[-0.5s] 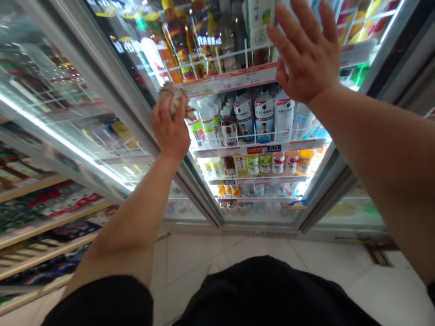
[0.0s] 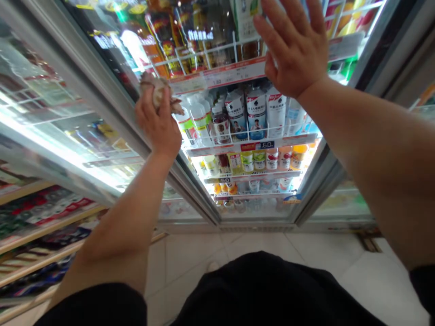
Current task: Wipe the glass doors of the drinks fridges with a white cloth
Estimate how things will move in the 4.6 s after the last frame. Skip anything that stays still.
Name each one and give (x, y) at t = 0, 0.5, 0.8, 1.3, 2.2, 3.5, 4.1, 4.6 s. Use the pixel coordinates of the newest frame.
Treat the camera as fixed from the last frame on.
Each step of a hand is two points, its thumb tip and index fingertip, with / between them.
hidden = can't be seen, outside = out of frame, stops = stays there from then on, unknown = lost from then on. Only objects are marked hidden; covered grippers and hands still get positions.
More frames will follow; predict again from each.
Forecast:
crumpled white cloth: (158, 93) (165, 76) (224, 100) (233, 112) (239, 127) (168, 101) (182, 129) (169, 107)
left hand: (173, 114)/(170, 96) (182, 100)/(179, 76) (223, 115)/(231, 103) (230, 129)/(244, 114) (233, 137)/(249, 128) (186, 125)/(186, 104) (191, 144)/(195, 129) (185, 129)/(184, 108)
right hand: (272, 53)/(253, 15) (273, 52)/(253, 16) (273, 53)/(254, 15) (274, 54)/(255, 15) (273, 51)/(253, 14) (273, 67)/(249, 19) (277, 70)/(250, 22) (273, 69)/(250, 19)

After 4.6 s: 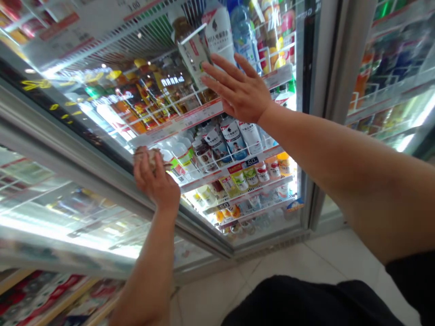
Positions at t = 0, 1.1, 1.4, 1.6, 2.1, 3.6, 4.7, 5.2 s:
crumpled white cloth: (150, 159) (207, 108) (236, 55) (225, 70) hidden (170, 69) (223, 69) (253, 45)
left hand: (169, 173)/(164, 156) (211, 129)/(200, 103) (186, 142)/(163, 123) (186, 142)/(166, 122) stops
right hand: (231, 107)/(200, 80) (231, 116)/(205, 99) (234, 78)/(228, 48) (228, 91)/(213, 59) unknown

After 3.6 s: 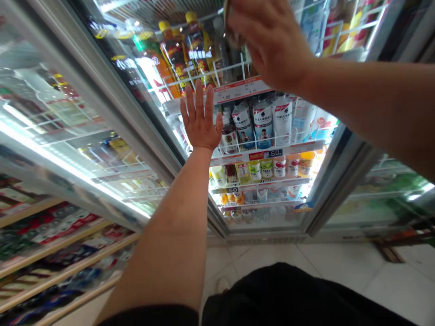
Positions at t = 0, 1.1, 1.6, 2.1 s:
crumpled white cloth: (238, 22) (293, 34) (341, 9) (341, 15)
right hand: (248, 37)/(226, 31) (302, 62)/(283, 39) (337, 41)/outside (337, 46)/(333, 10)

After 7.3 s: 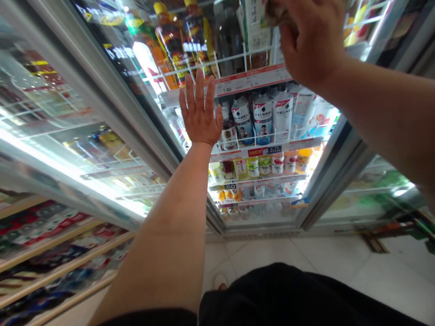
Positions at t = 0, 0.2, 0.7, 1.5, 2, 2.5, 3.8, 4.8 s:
crumpled white cloth: (279, 11) (252, 95) (256, 115) (259, 101) (258, 101) (269, 97) (279, 98) (262, 118)
left hand: (222, 108)/(212, 80) (221, 108)/(214, 79) (221, 108)/(215, 78) (222, 108)/(213, 79) (220, 109)/(210, 80) (223, 107)/(209, 79) (224, 108)/(205, 84) (213, 108)/(195, 90)
right hand: (280, 39)/(262, 21) (263, 97)/(243, 90) (263, 119)/(248, 117) (267, 112)/(251, 102) (266, 113)/(250, 106) (279, 108)/(264, 96) (286, 112)/(272, 104) unknown

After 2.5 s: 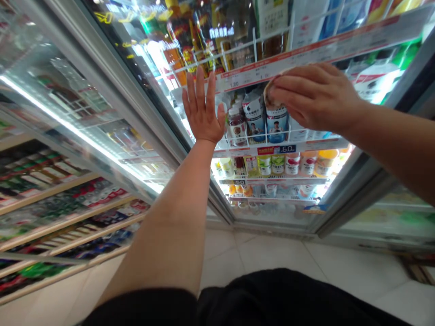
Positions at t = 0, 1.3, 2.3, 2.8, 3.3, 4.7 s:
crumpled white cloth: (275, 93) (287, 94) (265, 117) (256, 128) (249, 138) (252, 120)
left hand: (224, 105)/(212, 74) (225, 106)/(209, 80) (218, 104)/(202, 85) (219, 104)/(199, 84) (219, 105)/(204, 79) (221, 110)/(209, 75)
right hand: (286, 106)/(268, 92) (293, 111)/(279, 101) unknown

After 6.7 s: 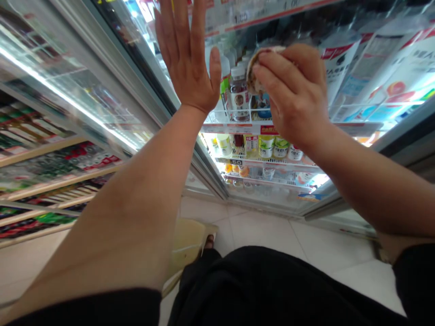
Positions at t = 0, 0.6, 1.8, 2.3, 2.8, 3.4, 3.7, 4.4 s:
crumpled white cloth: (260, 70) (248, 103) (278, 68) (287, 108) (342, 157) (230, 114) outside (166, 25)
left hand: (211, 60)/outside (218, 57)/outside (214, 128)/(216, 110) (212, 131)/(210, 112) (212, 134)/(208, 118) (212, 134)/(211, 119) (211, 134)/(210, 119) (179, 66)/(133, 4)
right hand: (266, 97)/(246, 67) (259, 115)/(242, 97) (265, 99)/(264, 70) (274, 122)/(284, 100) (329, 156)/(355, 149) (248, 119)/(234, 98) unknown

